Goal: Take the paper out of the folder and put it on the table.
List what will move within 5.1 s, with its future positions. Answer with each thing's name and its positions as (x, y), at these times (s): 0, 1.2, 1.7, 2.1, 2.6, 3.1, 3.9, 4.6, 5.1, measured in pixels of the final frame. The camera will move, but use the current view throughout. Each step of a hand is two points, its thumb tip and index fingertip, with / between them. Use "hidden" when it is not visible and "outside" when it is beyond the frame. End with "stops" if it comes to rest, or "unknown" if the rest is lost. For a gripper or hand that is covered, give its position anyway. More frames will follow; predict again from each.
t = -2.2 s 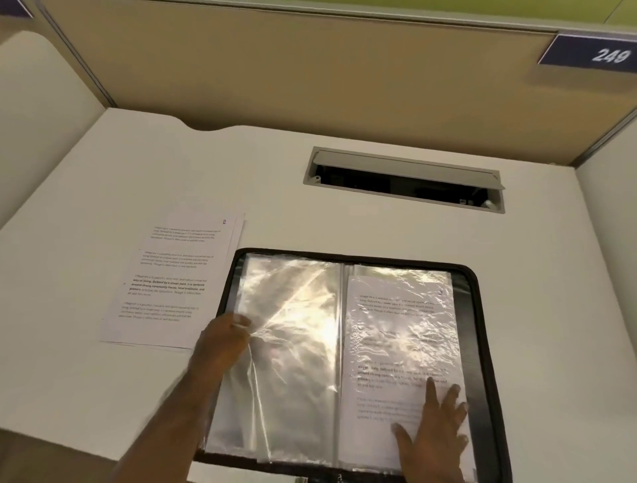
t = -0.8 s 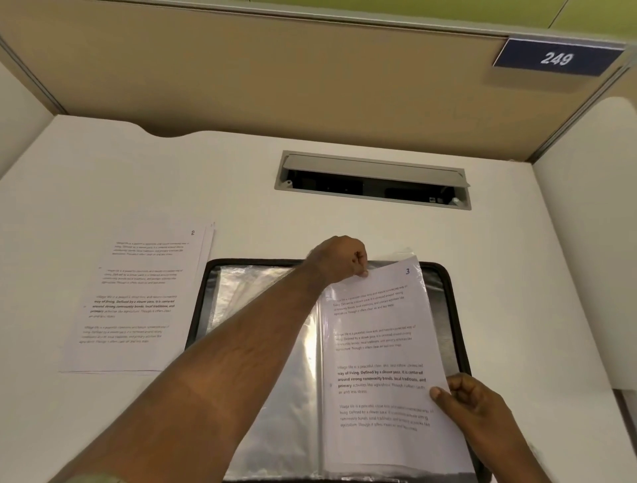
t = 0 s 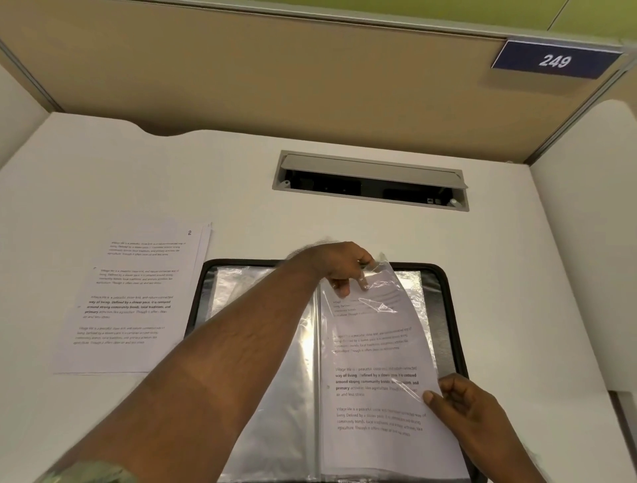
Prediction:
printed sheet numbered 3: (383, 368) (373, 208) (390, 180) (346, 258) (330, 288) (263, 281) (136, 299) (135, 292) (135, 292)
left hand: (361, 286)/(370, 273) (346, 137)/(348, 136) (390, 91)/(397, 87) (343, 122)/(342, 96) (249, 320)/(246, 328) (219, 344)/(215, 328) (89, 368)/(86, 362) (169, 324)/(165, 337) (253, 342)/(256, 328)
right hand: (424, 399)/(428, 400) (433, 394)/(437, 389) (438, 296)/(485, 258) (404, 305)/(399, 291) (359, 339)/(361, 322) (322, 336)/(320, 322) (355, 427)/(385, 375) (355, 427)/(353, 360) (355, 410)/(351, 375)

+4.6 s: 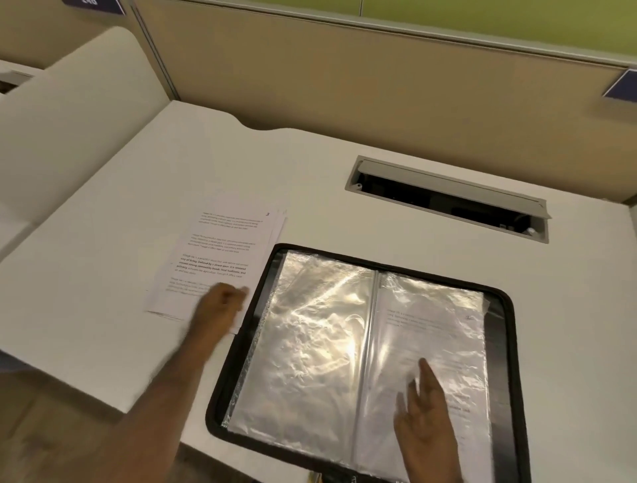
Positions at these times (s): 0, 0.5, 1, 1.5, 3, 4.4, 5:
printed sheet numbered 1: (428, 373) (428, 373) (428, 373) (463, 376) (461, 373) (457, 346) (464, 220)
left hand: (246, 288)/(240, 299) (313, 321)/(317, 310) (284, 287)/(271, 287) (379, 285)/(387, 268) (428, 282)/(428, 276) (442, 275)/(441, 271) (437, 151)/(438, 152)
right hand: (398, 425)/(409, 359) (400, 410)/(402, 374) (419, 436)/(474, 396) (482, 408)/(495, 402) (484, 418)/(493, 411) (484, 423)/(493, 412) (481, 427)/(485, 413)

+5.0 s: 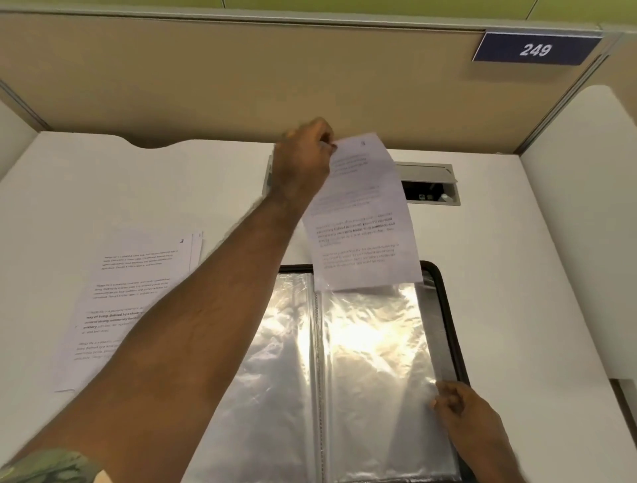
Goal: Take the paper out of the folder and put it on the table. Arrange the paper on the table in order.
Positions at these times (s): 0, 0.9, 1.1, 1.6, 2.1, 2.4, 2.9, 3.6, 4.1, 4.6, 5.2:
black zip folder with clear sleeves: (317, 376) (317, 376) (317, 376) (317, 376) (317, 376) (317, 376) (317, 376) (317, 376) (319, 376) (342, 376) (413, 365)
printed sheet numbered 1: (362, 214) (354, 281) (346, 285) (297, 301) (148, 291) (134, 305) stops
left hand: (327, 145)/(329, 145) (351, 175)/(353, 138) (285, 238)/(268, 214) (235, 346)/(240, 332) (87, 351)/(91, 341) (72, 358)/(72, 350) (93, 336)/(84, 317) (210, 360)/(207, 344) (175, 438)/(163, 434) (186, 434)/(185, 426) (262, 401)/(262, 390)
right hand: (430, 402)/(431, 388) (391, 322)/(388, 310) (376, 338)/(376, 325) (338, 341)/(331, 332) (345, 350)/(335, 338) (346, 355)/(336, 345) (355, 355)/(345, 345) (405, 366)/(396, 355) (446, 402)/(476, 382) (470, 395)/(481, 384) (546, 403)/(555, 395)

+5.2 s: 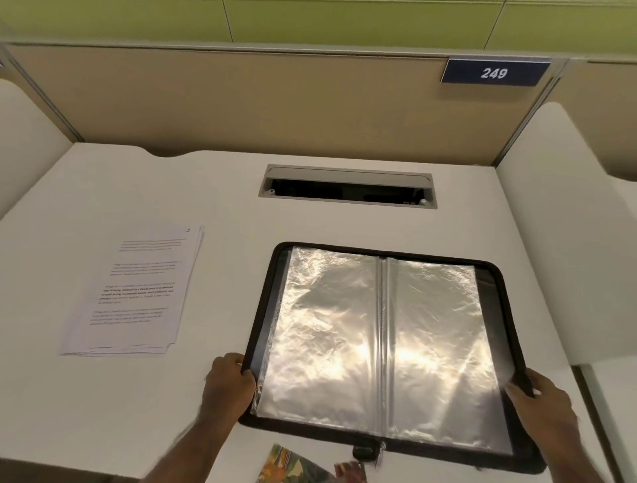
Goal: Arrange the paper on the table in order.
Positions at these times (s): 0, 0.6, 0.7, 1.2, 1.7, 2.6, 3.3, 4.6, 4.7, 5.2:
black zip folder with clear sleeves: (383, 345) (407, 340) (409, 340) (409, 339) (416, 334) stops
printed sheet numbered 1: (134, 287) (134, 287) (134, 287) (134, 287) (134, 287) (142, 285) (139, 285) (158, 304) (157, 305) (148, 303)
stack of printed sheets: (135, 289) (135, 289) (135, 289) (135, 289) (135, 289) (140, 287) (137, 287) (156, 308) (156, 308) (146, 307)
left hand: (243, 371)/(244, 362) (271, 369)/(270, 359) (275, 370)/(273, 358) (279, 368)/(272, 352) (266, 348)/(259, 327) (109, 290)/(98, 275) (104, 291)/(95, 280) (124, 316)/(132, 307) (125, 318)/(133, 309) (111, 308)/(124, 301)
right hand: (506, 383)/(517, 377) (531, 391)/(544, 375) (533, 391)/(546, 375) (532, 390)/(544, 377) (464, 354)/(478, 329) (194, 309)/(211, 282) (158, 314)/(181, 289) (194, 321)/(213, 299) (199, 316)/(218, 297) (185, 320)/(195, 312)

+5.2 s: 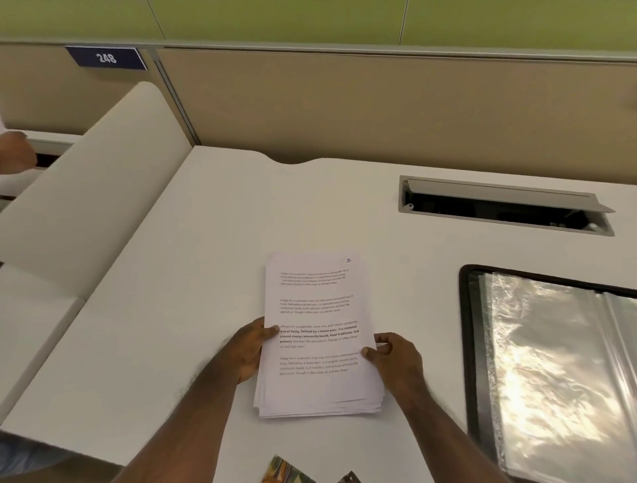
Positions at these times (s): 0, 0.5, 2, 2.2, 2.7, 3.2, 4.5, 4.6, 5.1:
printed sheet numbered 3: hidden hidden hidden hidden (262, 323) (286, 330) (305, 206) (307, 205) (311, 194)
printed sheet numbered 1: (318, 329) (305, 319) (212, 203) stops
stack of printed sheets: (318, 334) (275, 327) (268, 311) (271, 315) (275, 335) (267, 345) (276, 328) (275, 329) (269, 337)
left hand: (279, 330)/(286, 322) (249, 320)/(257, 313) (248, 322)/(257, 313) (249, 320)/(257, 311) (245, 332)/(255, 328) (236, 348)/(247, 346) (238, 349)/(246, 343) stops
right hand: (363, 352)/(371, 343) (357, 340)/(357, 337) (236, 216)/(252, 213) (281, 236)/(285, 225) (323, 349)/(338, 336) (345, 358)/(348, 359) (352, 221)/(358, 224) (353, 222)/(360, 225) (350, 232)/(361, 223)

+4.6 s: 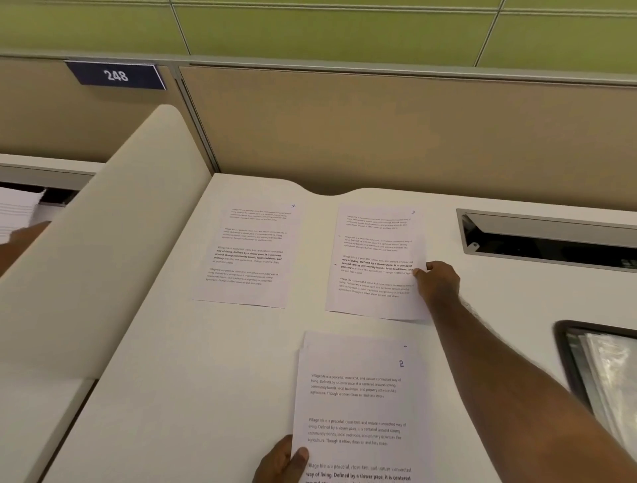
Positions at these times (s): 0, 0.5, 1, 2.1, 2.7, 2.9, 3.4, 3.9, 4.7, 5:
printed sheet numbered 3: (378, 258) (399, 253) stops
printed sheet numbered 2: (360, 433) (358, 446) (360, 469) (347, 278) (332, 256) stops
stack of printed sheets: (360, 428) (358, 442) (358, 464) (359, 450) (357, 412) (358, 410) (357, 415) (354, 444) (359, 472) (353, 478)
printed sheet numbered 7: hidden hidden hidden (361, 456) (360, 417) (361, 415) (360, 420) (357, 450) (372, 469) (391, 479)
left hand: (304, 448)/(315, 438) (303, 449)/(313, 439) (304, 451)/(315, 450) (301, 441)/(311, 439) (310, 439)/(315, 439) (306, 447)/(317, 446) (307, 442)/(316, 435) (306, 437)/(313, 443) (305, 447)/(316, 449) (304, 453)/(317, 454)
right hand: (419, 269)/(424, 271) (426, 287)/(435, 274) outside/(436, 476) (396, 298)/(396, 291) (370, 265)/(373, 266) (364, 265)/(382, 250) (340, 293)/(349, 271) (408, 447)/(417, 418) outside outside

